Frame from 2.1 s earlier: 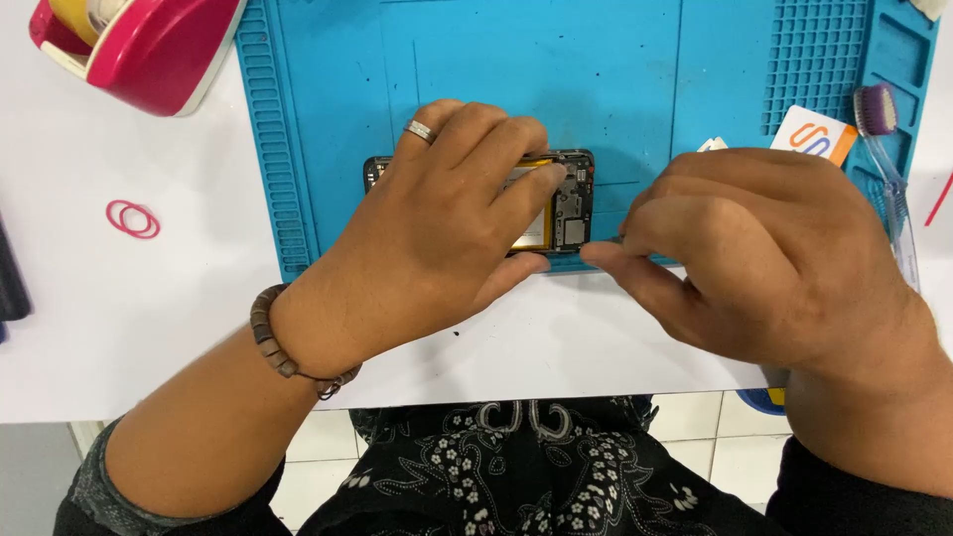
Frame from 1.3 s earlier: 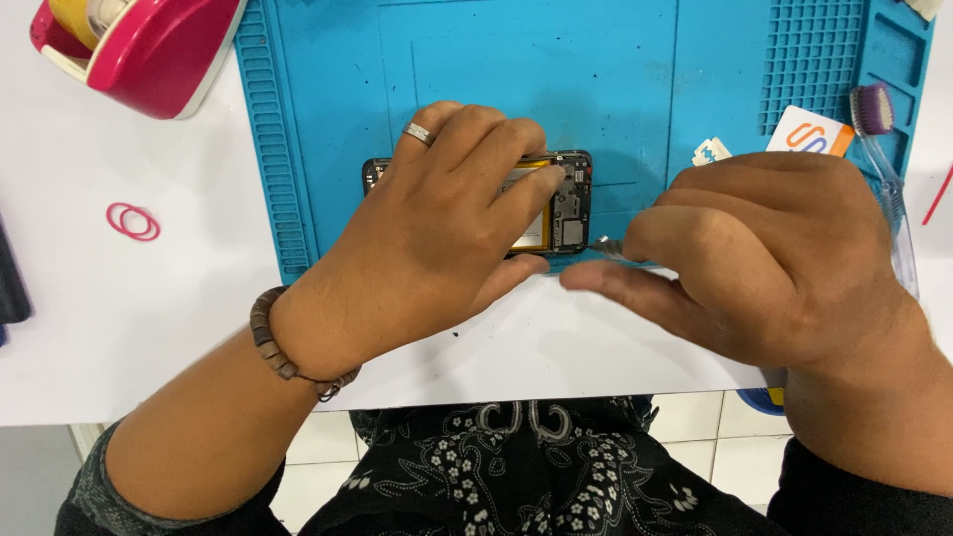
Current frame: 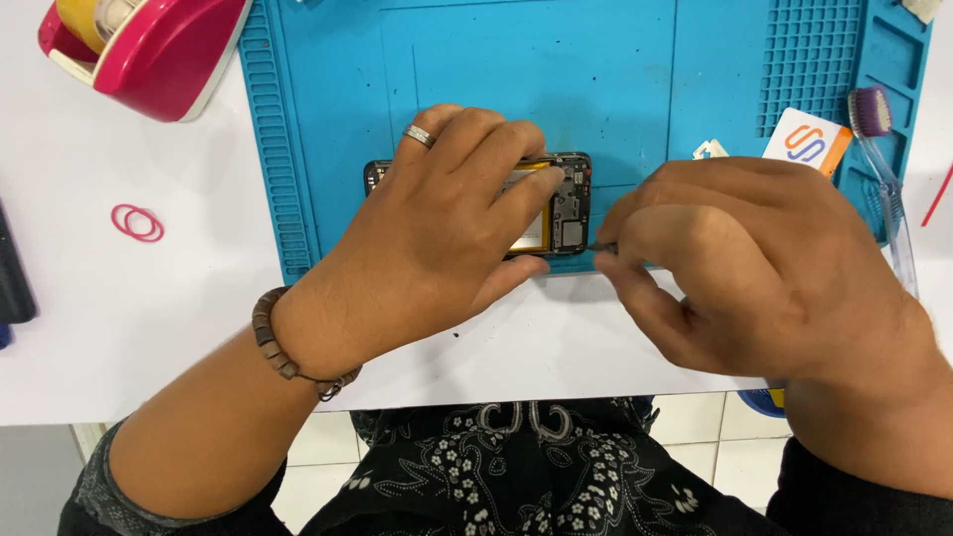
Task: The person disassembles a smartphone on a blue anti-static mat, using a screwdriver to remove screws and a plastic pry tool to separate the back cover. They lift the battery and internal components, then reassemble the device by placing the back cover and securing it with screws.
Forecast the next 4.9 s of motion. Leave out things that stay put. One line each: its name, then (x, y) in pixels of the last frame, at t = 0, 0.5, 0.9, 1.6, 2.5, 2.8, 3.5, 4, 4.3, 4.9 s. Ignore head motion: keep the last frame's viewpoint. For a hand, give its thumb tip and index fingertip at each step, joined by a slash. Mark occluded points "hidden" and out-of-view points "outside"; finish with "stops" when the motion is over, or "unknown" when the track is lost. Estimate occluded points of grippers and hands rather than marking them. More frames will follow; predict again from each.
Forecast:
right hand: (614, 235)/(643, 244) (613, 247)/(646, 240) (567, 277)/(657, 240) (625, 242)/(644, 245) (567, 279)/(646, 231) (588, 250)/(648, 245) (569, 266)/(659, 243) (584, 256)/(663, 249) (617, 253)/(634, 251) (609, 254)/(642, 252)

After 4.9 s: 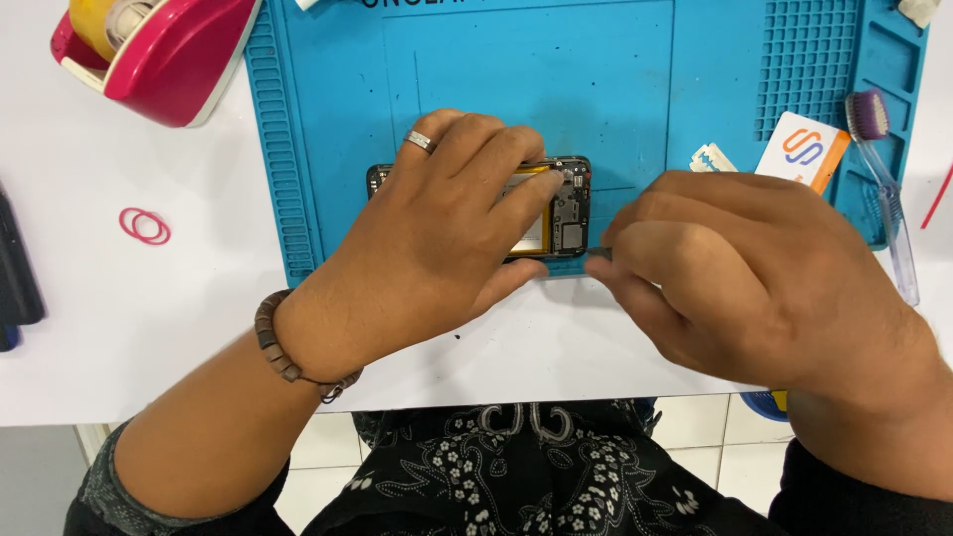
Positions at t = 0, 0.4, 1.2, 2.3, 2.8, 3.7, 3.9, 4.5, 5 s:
opened smartphone with exposed battery: (524, 225) (521, 224) (512, 219) (510, 217) (509, 215) (480, 214) stops
silver precision screwdriver: (603, 252) (609, 250) (614, 248) (611, 253) (613, 246) (617, 248) (623, 247) stops
left hand: (539, 276)/(548, 180) (537, 273)/(547, 181) (526, 267)/(531, 169) (526, 261)/(533, 172) (527, 266)/(535, 171) (486, 158)/(460, 82) (438, 96)/(421, 52) (429, 169)/(421, 131) (424, 169)/(415, 159)
right hand: (605, 253)/(637, 251) (575, 285)/(626, 226) (578, 255)/(654, 243) (600, 252)/(645, 254) (623, 236)/(650, 240) (572, 266)/(662, 247) (619, 241)/(654, 225) (630, 239)/(658, 231) (615, 243)/(663, 241)

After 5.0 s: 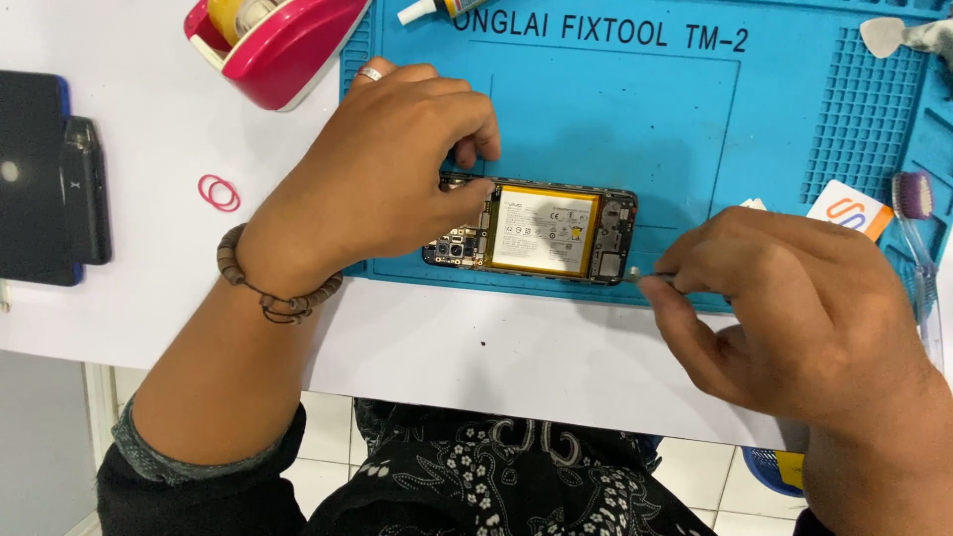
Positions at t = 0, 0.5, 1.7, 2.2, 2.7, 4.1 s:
silver precision screwdriver: (661, 277) (668, 284) hidden hidden (843, 210) (642, 212)
right hand: (652, 277)/(700, 282) (637, 274)/(690, 282) (651, 306)/(665, 313) (642, 293)/(649, 308) (755, 176)/(826, 196) (488, 215)/(477, 196)

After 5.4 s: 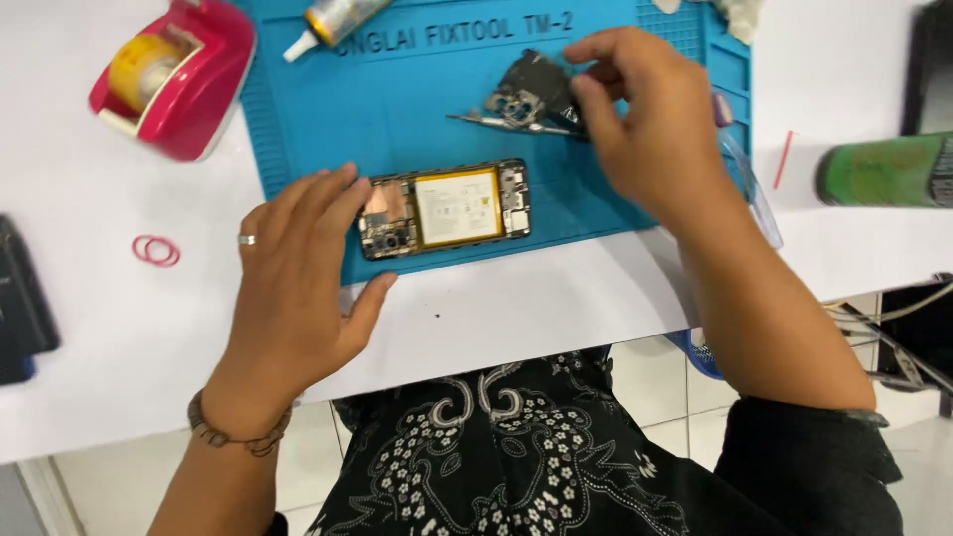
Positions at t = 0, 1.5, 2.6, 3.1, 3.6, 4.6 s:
opened smartphone with exposed battery: (445, 208) (463, 224) (493, 235) (499, 234) (499, 231) (457, 213)
clear toothbrush with purple head: (746, 171) (750, 179) (556, 256) (527, 277) (523, 275) (749, 151)
left hand: (389, 274)/(366, 191) (436, 284)/(387, 183) (492, 307)/(432, 185) (503, 314)/(435, 193) (498, 314)/(431, 191) (403, 266)/(377, 185)
right hand: (588, 74)/(581, 55) (772, 149)/(744, 198) (581, 257)/(566, 248) (557, 279)/(564, 265) (550, 276)/(556, 263) (734, 123)/(747, 120)

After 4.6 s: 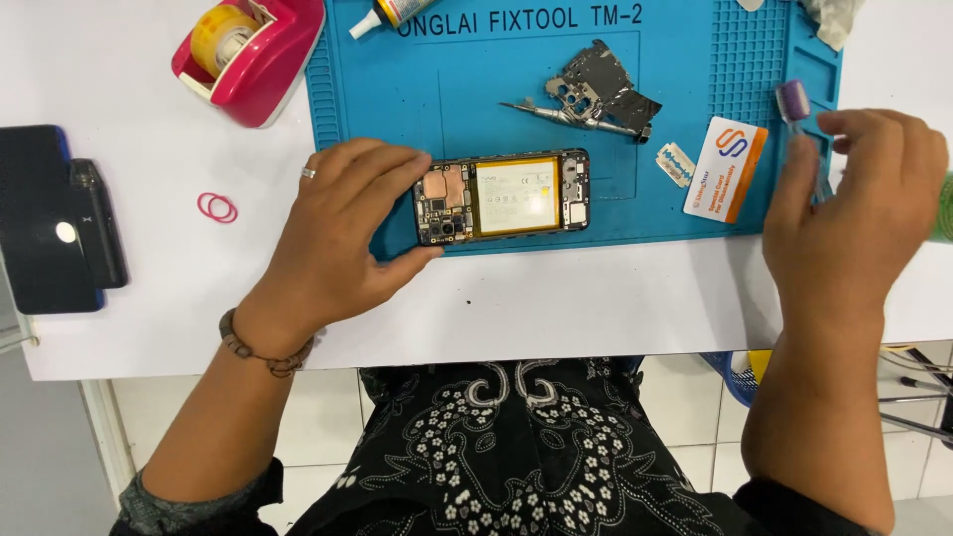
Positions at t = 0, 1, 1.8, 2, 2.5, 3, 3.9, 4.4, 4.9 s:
opened smartphone with exposed battery: (502, 197) (451, 208) stops
black motherboard cover plate: (603, 91) (558, 93) (426, 179) (422, 191) (419, 189) (422, 187) (424, 184) (469, 182) (431, 193)
left hand: (442, 248)/(427, 166) (435, 228)/(417, 149) (417, 209)/(391, 142) (427, 219)/(413, 146) (422, 211)/(422, 154) (424, 213)/(427, 158) (422, 215)/(429, 168) (440, 208)/(454, 167) (369, 236)/(381, 164)
right hand: (802, 134)/(816, 131) (575, 109)/(613, 48) (487, 172)/(489, 163) (470, 182)/(472, 180) (472, 181)/(466, 164) (474, 179)/(465, 147) (469, 179)/(468, 153) (464, 205)/(477, 168) (495, 202)/(486, 155)

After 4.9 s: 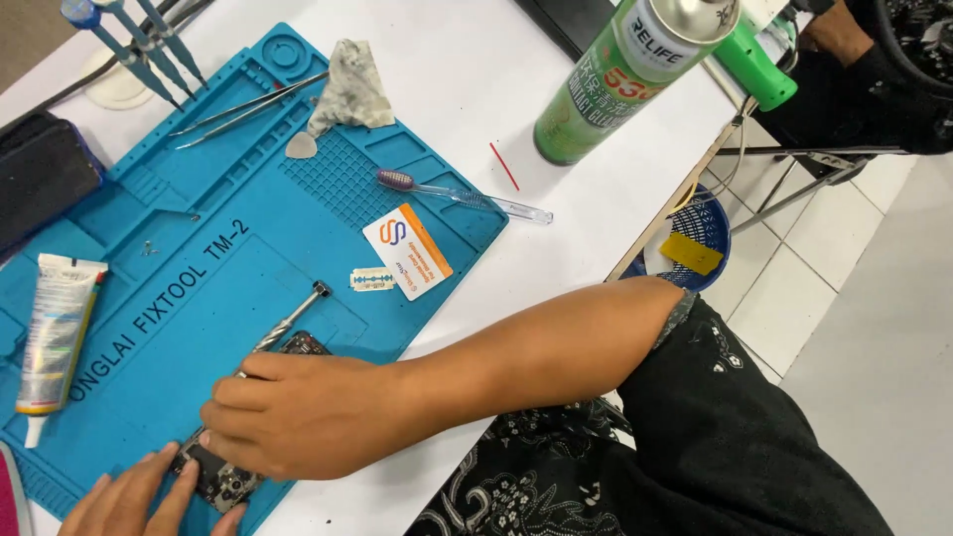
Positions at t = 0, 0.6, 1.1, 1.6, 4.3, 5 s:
left hand: (238, 513)/(195, 455) (245, 529)/(214, 473) (226, 487)/(224, 470) (225, 477)/(215, 469) unknown
right hand: (241, 459)/(204, 433) (239, 458)/(249, 456) (242, 466)/(252, 467) (266, 493)/(247, 472) (237, 490)/(257, 477) (245, 491)/(247, 478)

